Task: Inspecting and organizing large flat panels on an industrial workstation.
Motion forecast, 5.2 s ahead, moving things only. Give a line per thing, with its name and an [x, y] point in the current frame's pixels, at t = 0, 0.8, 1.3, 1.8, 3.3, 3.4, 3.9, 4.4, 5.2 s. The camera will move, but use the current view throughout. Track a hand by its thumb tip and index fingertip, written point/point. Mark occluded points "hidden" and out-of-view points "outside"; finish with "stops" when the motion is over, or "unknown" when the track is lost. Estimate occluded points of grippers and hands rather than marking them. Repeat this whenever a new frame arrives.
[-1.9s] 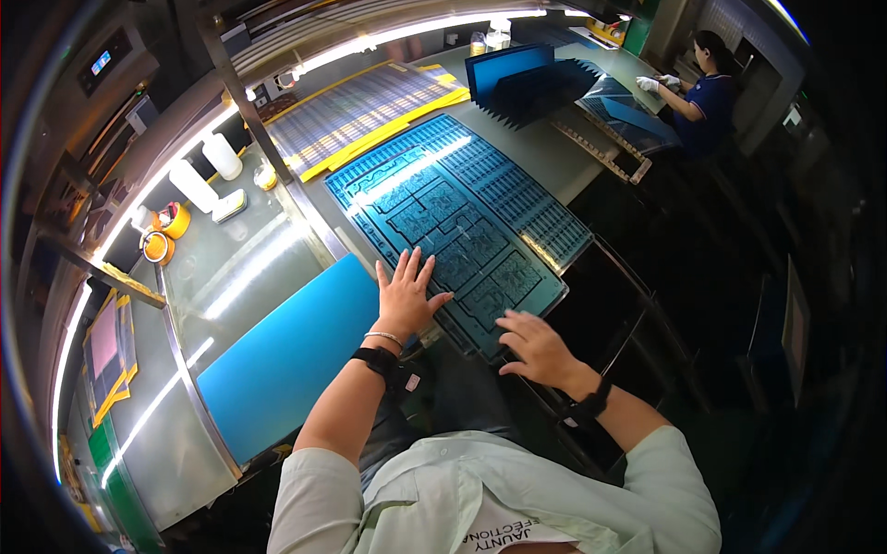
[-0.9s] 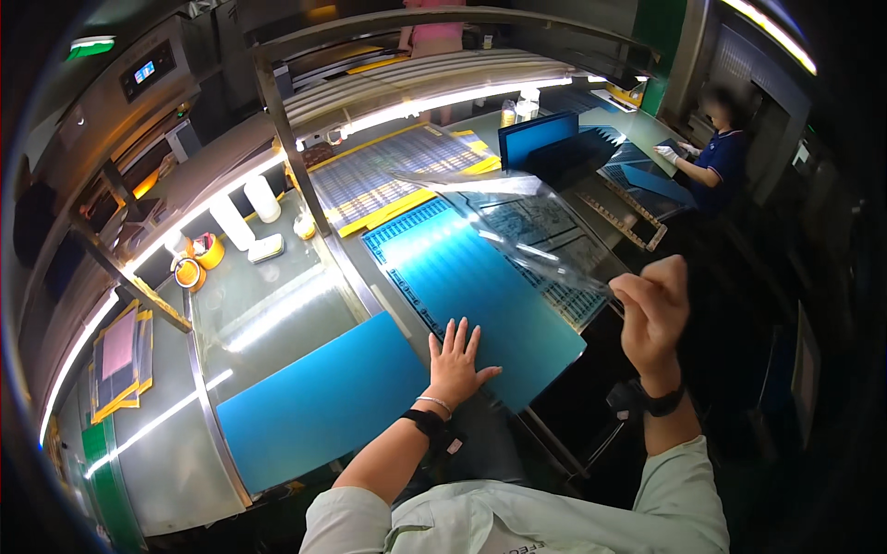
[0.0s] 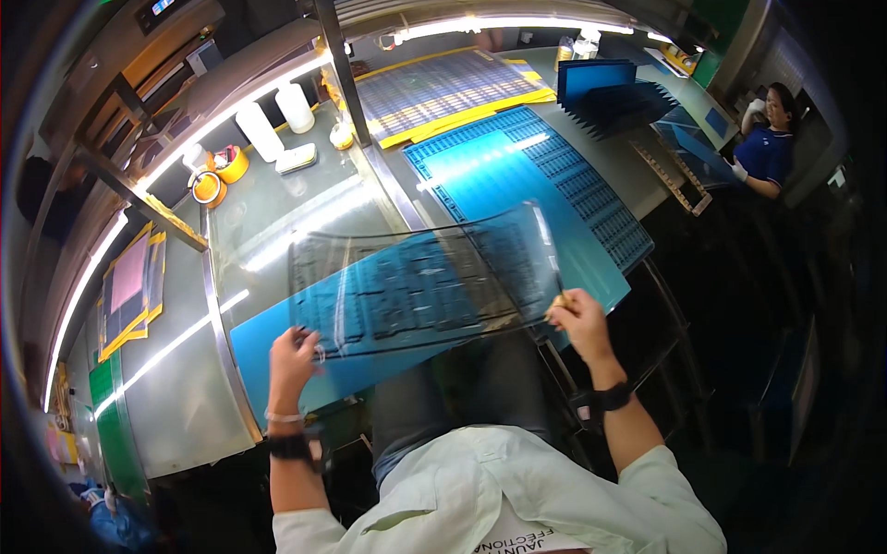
narrow blue panel: [524, 219] [524, 219] [524, 219] [524, 219] [524, 219] [524, 219] [524, 219] [525, 225] [572, 215]
clear film with circuit outlines: [423, 288] [351, 328] [340, 332] [338, 336] [349, 331] [347, 335] [355, 331] [353, 332] hidden
left hand: [316, 335]/[314, 339] [253, 426]/[255, 424] [259, 420]/[256, 427] [268, 423]/[265, 434] [269, 373]/[250, 360] [258, 347]/[236, 338] [252, 344]/[230, 336] [349, 387]/[355, 364] [327, 282]/[313, 270]
right hand: [555, 308]/[557, 301] [478, 329]/[491, 323] [487, 326]/[499, 321] [488, 324]/[499, 320] [446, 249]/[434, 224] [444, 252]/[431, 228] [480, 311]/[466, 285] [606, 306]/[611, 303] [654, 277]/[649, 264]

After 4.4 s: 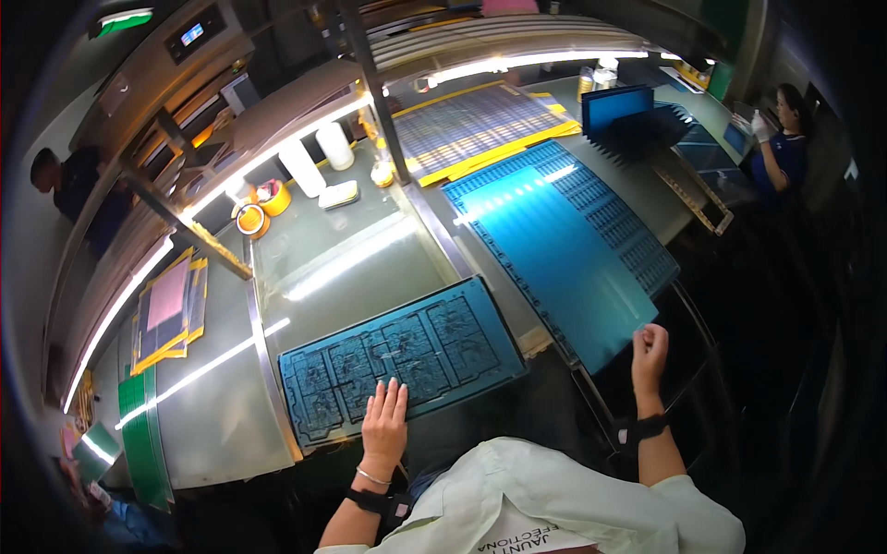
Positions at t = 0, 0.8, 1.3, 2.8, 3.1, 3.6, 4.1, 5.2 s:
narrow blue panel: [557, 260] [600, 249] [558, 270] [547, 249] stops
narrow blue panel: [399, 360] [401, 346] [377, 359] stops
dark film with black blocks: hidden hidden [561, 270] [488, 345] [409, 356] [386, 354] [389, 356] [381, 364]
left hand: [393, 410]/[400, 389] [374, 314]/[360, 303] [534, 318]/[526, 282] [493, 342]/[476, 311] [300, 388]/[317, 372] [293, 422]/[297, 436] [293, 439]/[294, 441] [309, 447]/[303, 456]
right hand: [633, 334]/[638, 330] [675, 303]/[671, 291] [588, 388]/[588, 363] [628, 358]/[627, 349] [548, 342]/[547, 333] [517, 337]/[524, 337] [516, 346]/[525, 345] [527, 340]/[537, 338]

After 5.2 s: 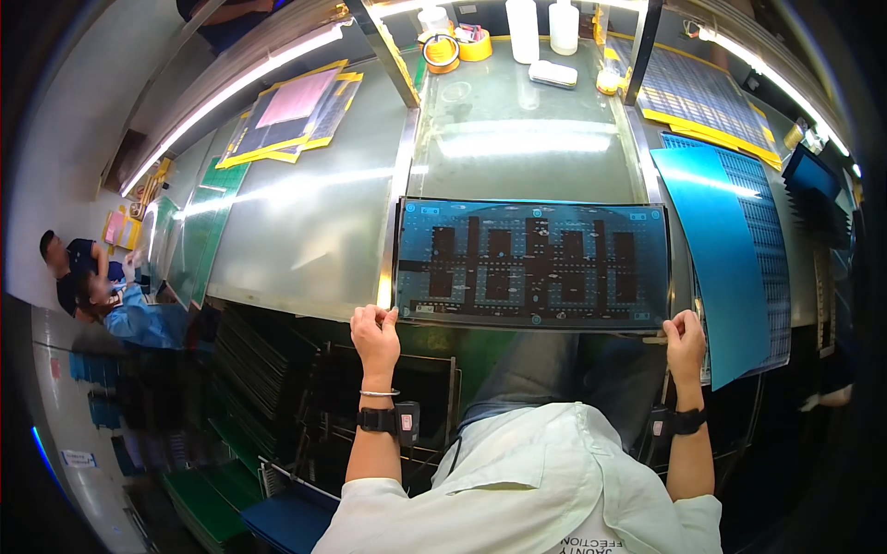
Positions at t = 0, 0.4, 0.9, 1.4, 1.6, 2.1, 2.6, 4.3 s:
narrow blue panel: [532, 263] [532, 263] [532, 263] [532, 263] [532, 263] [532, 263] [564, 284] hidden
dark film with black blocks: [532, 265] [533, 267] [538, 263] [537, 264] [533, 266] [538, 262] [553, 283] hidden
left hand: [395, 312]/[385, 319] [395, 311]/[385, 319] [397, 313]/[407, 292] [418, 285]/[415, 261] [425, 230]/[407, 210] [427, 227]/[405, 205] [444, 257]/[409, 233] [569, 322]/[570, 312]
right hand: [669, 324]/[677, 329] [670, 326]/[677, 329] [666, 260]/[663, 232] [659, 240]/[660, 212] [656, 241]/[655, 212] [659, 263]/[662, 234] [659, 372]/[669, 350] [758, 127]/[762, 123]

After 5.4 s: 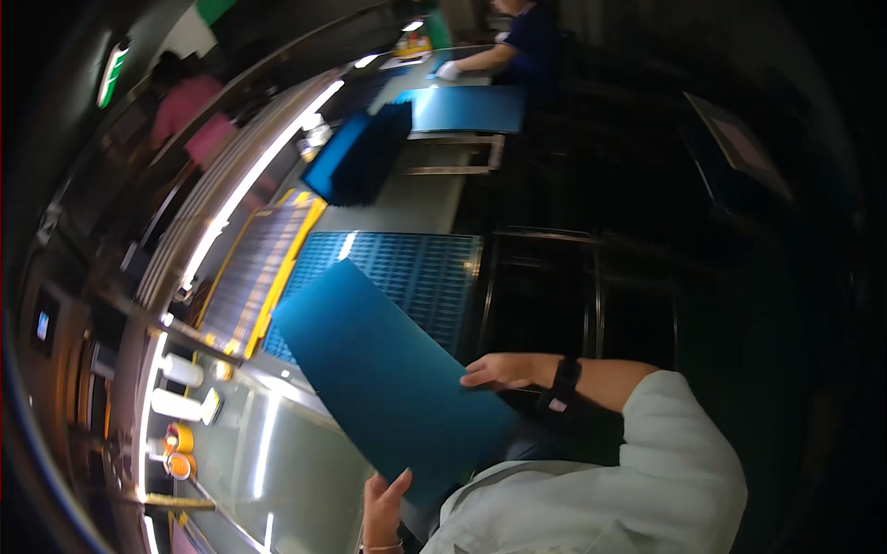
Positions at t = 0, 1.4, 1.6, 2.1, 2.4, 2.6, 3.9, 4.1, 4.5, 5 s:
narrow blue panel: [388, 377] [610, 289] [604, 284] [596, 286] hidden hidden hidden hidden hidden hidden
right hand: [463, 381]/[461, 388] [608, 323]/[613, 325] [603, 323]/[608, 326] [599, 319]/[603, 321] [567, 325]/[575, 328] [523, 349]/[525, 351] [359, 457]/[372, 476] [364, 454]/[379, 473] [367, 464]/[378, 482] [394, 457]/[398, 468]

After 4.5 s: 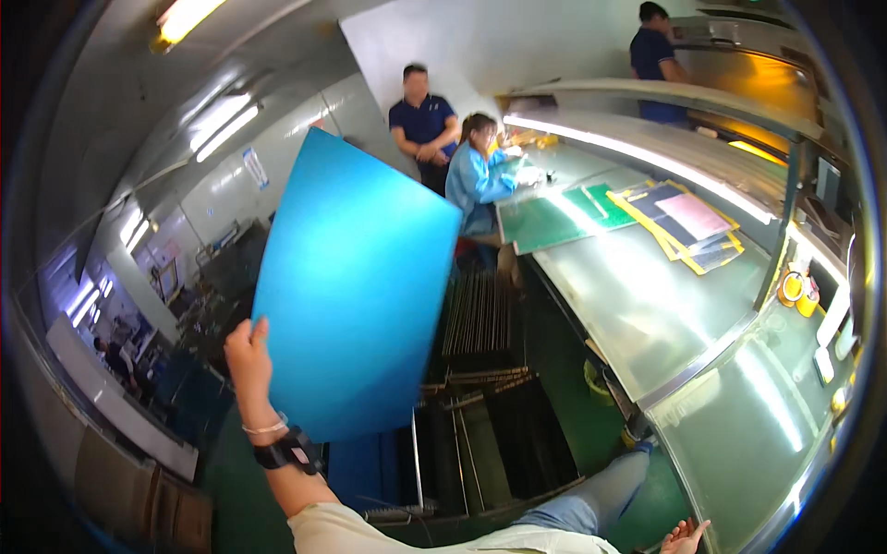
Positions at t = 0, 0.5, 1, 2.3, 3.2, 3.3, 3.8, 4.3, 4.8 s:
large blue panel: [353, 284] [527, 294] [554, 313] [693, 437] [703, 466] stops
large blue panel: hidden hidden hidden hidden hidden hidden [619, 291] [576, 324] [566, 332]
large film with repeating pattern: hidden hidden hidden hidden hidden hidden [618, 291] [576, 324] [578, 282]
left hand: [266, 319]/[257, 340] [404, 303]/[400, 323] [441, 311]/[437, 327] [651, 492]/[653, 499] [722, 549]/[734, 541] [721, 524]/[735, 515] [569, 334]/[574, 321] [544, 355]/[557, 353] [545, 352]/[547, 350]
right hand: [709, 520]/[692, 519] [691, 543]/[681, 538] outside/[675, 552] unknown

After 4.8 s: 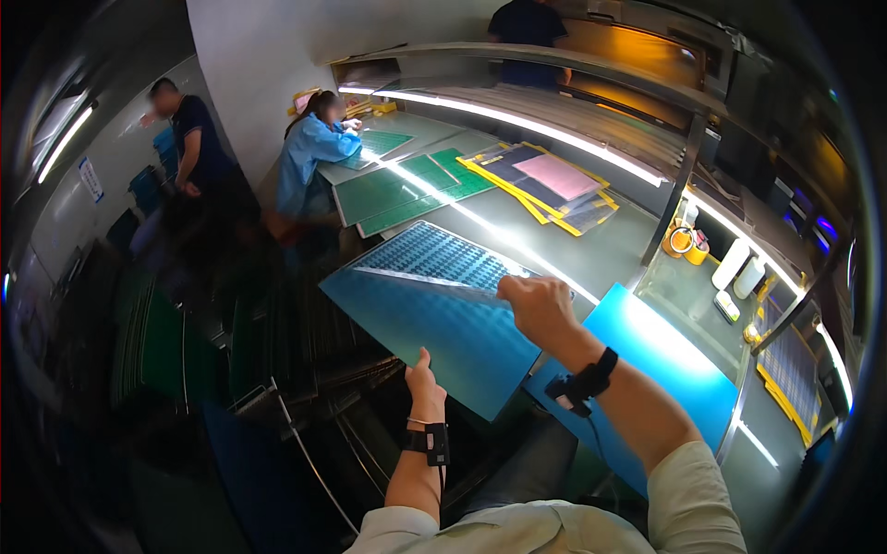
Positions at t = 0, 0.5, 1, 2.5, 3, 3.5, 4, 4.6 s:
large blue panel: [437, 319] [445, 307] [471, 282] stops
large film with repeating pattern: [443, 266] [507, 249] [616, 397] [664, 432] [671, 426] [673, 423] [664, 398] [648, 416]
left hand: [420, 347]/[421, 344] [428, 325]/[416, 330] [465, 364]/[469, 372] [512, 398]/[511, 399] [526, 397]/[523, 392] [531, 393]/[530, 390] [537, 401]/[531, 403] [528, 407]/[519, 410]
right hand: [516, 294]/[511, 295] [672, 356]/[671, 349] [627, 501]/[628, 496] [674, 532]/[673, 534] [681, 527]/[683, 532] stops

